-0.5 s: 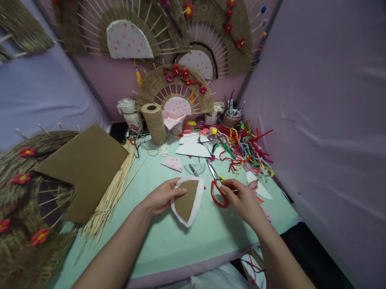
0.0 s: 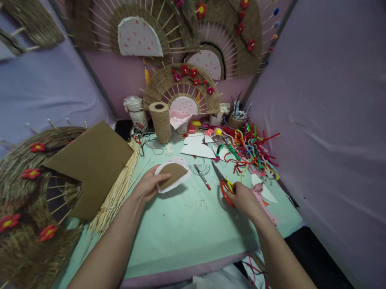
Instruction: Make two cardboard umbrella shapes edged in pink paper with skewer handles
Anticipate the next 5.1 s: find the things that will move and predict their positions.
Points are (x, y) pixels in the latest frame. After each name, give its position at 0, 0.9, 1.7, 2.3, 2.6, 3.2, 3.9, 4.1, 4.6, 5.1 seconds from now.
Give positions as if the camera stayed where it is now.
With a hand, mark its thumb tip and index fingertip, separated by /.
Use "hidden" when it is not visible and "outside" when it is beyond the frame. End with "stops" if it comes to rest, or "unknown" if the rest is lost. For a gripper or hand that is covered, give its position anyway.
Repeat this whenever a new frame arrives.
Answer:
cardboard semicircle with pink paper backing: (173, 175) (174, 185) (175, 186) (174, 185) (175, 185) (174, 185) (174, 184) (172, 180) (166, 167) (169, 170)
scissors with red and yellow handles: (223, 182) (218, 218) (215, 216) (217, 215) (217, 214) (217, 214) (220, 215) (223, 214) (206, 213) (195, 211)
left hand: (173, 174)/(171, 166) (171, 181)/(174, 176) (171, 181)/(175, 176) (172, 181)/(176, 177) (172, 180)/(176, 176) (171, 180)/(174, 177) (171, 179)/(174, 176) (169, 177)/(173, 171) (164, 170)/(164, 162) (167, 173)/(169, 164)
right hand: (229, 192)/(232, 193) (230, 230)/(229, 228) (227, 228)/(228, 229) (229, 228)/(228, 227) (229, 226)/(229, 226) (229, 226)/(229, 227) (230, 231)/(232, 228) (231, 224)/(236, 227) (214, 234)/(216, 222) (204, 223)/(211, 223)

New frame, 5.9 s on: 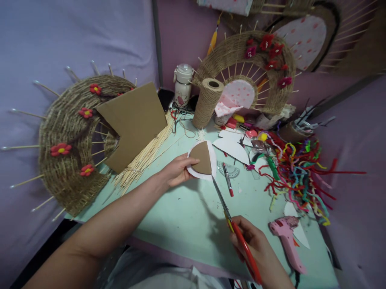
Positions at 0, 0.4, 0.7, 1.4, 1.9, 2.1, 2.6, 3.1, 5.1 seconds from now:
cardboard semicircle with pink paper backing: (201, 160) (201, 159) (202, 160) (202, 158) (216, 178) (222, 196) (218, 191) (214, 184) (218, 188)
scissors with red and yellow handles: (230, 219) (229, 219) (230, 219) (251, 205) (253, 206) (254, 199) stops
pink hot glue gun: (286, 239) (286, 239) (286, 239) (286, 239) (286, 239) (286, 239) (286, 239) (286, 239) (259, 218)
left hand: (200, 161)/(203, 154) (199, 161)/(203, 154) (199, 161)/(203, 154) (200, 161)/(202, 153) (214, 187)/(218, 175) (222, 207)/(228, 192) (226, 201)/(227, 192) (223, 194)/(224, 182) (220, 188)/(222, 178)
right hand: (225, 232)/(228, 232) (225, 232)/(227, 233) (224, 234)/(228, 233) (248, 217)/(252, 216) (254, 214)/(255, 206) (242, 193)/(229, 191) (227, 187)/(220, 180) (212, 196)/(225, 171) (252, 222)/(248, 211)

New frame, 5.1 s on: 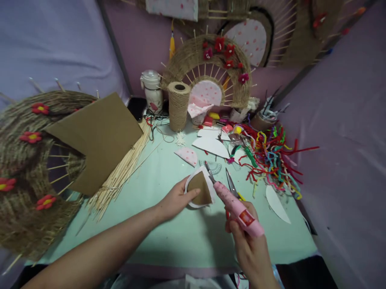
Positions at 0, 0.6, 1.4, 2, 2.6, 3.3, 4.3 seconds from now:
cardboard semicircle with pink paper backing: (200, 189) (200, 188) (199, 187) (197, 184) (196, 181) (194, 179) (192, 176)
pink hot glue gun: (238, 210) (226, 207) (226, 207) (225, 208) stops
left hand: (200, 189)/(203, 178) (200, 189)/(204, 178) (200, 188)/(203, 178) (199, 186)/(201, 175) (197, 182)/(199, 174) (195, 180)/(196, 173) (193, 176)/(193, 167)
right hand: (232, 216)/(228, 205) (221, 214)/(220, 206) (221, 213)/(221, 207) (221, 214)/(223, 209) (222, 215)/(221, 211) (222, 216)/(221, 212) (223, 216)/(223, 216)

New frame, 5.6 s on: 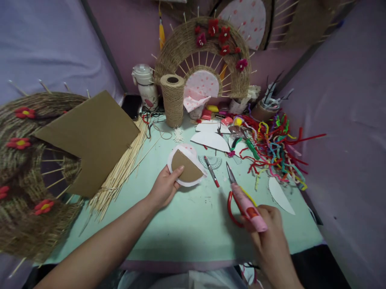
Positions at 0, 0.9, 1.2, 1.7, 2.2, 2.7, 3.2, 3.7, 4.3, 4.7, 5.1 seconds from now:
cardboard semicircle with pink paper backing: (186, 168) (214, 215) (211, 207) (209, 204) (209, 199) (207, 193) (206, 189) (205, 186) (207, 190) (207, 190) (206, 195)
pink hot glue gun: (249, 208) (288, 215) stops
left hand: (184, 165)/(184, 159) (204, 213)/(213, 200) (205, 205)/(211, 193) (207, 205)/(211, 195) (205, 198)/(209, 188) (204, 192)/(206, 181) (204, 187)/(204, 177) (201, 184)/(201, 175) (205, 188)/(204, 178) (205, 189)/(205, 181) (204, 196)/(205, 190)
right hand: (245, 216)/(245, 209) (219, 191)/(214, 193) (217, 188)/(214, 196) (216, 190)/(209, 194) (218, 185)/(213, 193) (222, 184)/(216, 194) (223, 184)/(217, 196) (227, 183)/(219, 192) (218, 183)/(213, 190) (227, 177)/(212, 184) (211, 187)/(208, 191)

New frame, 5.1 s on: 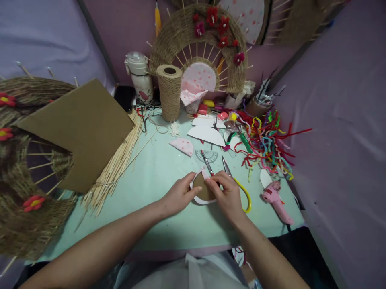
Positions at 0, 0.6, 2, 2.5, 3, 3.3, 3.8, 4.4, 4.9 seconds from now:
cardboard semicircle with pink paper backing: (203, 187) (199, 189) (201, 193) (198, 182) (187, 167) (186, 164) (184, 163) (187, 166) (188, 170)
scissors with red and yellow handles: (232, 181) (232, 181) (232, 181) (232, 181) (231, 183) (232, 186) (219, 192) (214, 187) (216, 183)
left hand: (202, 189)/(203, 183) (200, 181)/(198, 186) (199, 175)/(202, 181) (198, 175)/(202, 174) (180, 158)/(186, 155) (180, 158)/(184, 154) (184, 163)/(183, 154) (187, 167)/(187, 156) (190, 170)/(192, 159)
right hand: (208, 179)/(206, 184) (202, 187)/(201, 190) (215, 195)/(207, 191) (209, 192)/(203, 182) (232, 192)/(237, 193) (236, 196)/(242, 200) (212, 207)/(219, 193) (209, 196)/(214, 188) (210, 193)/(218, 184)

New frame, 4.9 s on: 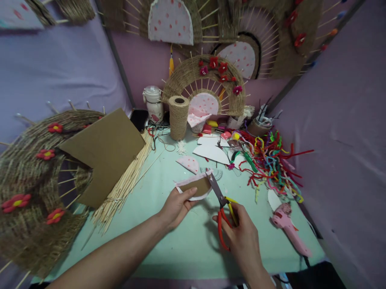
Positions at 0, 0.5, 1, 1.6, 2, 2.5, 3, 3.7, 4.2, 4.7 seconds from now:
cardboard semicircle with pink paper backing: (195, 187) (198, 189) (198, 190) (196, 189) (195, 200) (195, 202) (195, 204) (196, 206) (197, 207) (198, 203)
scissors with red and yellow handles: (223, 202) (224, 202) (224, 203) (246, 206) (235, 213) (237, 214) (238, 217) (238, 218) (239, 220) (246, 202)
left hand: (197, 187)/(198, 176) (201, 190)/(203, 181) (201, 191)/(203, 182) (198, 191)/(198, 181) (200, 198)/(205, 190) (200, 200)/(205, 194) (200, 201)/(204, 197) (201, 204)/(204, 203) (202, 205)/(203, 205) (202, 203)/(203, 201)
right hand: (217, 213)/(224, 203) (220, 212)/(226, 207) (219, 213)/(225, 212) (235, 215)/(245, 207) (232, 225)/(239, 213) (238, 226)/(243, 215) (238, 229)/(243, 216) (238, 230)/(242, 223) (239, 232)/(241, 230) (246, 210)/(251, 211)

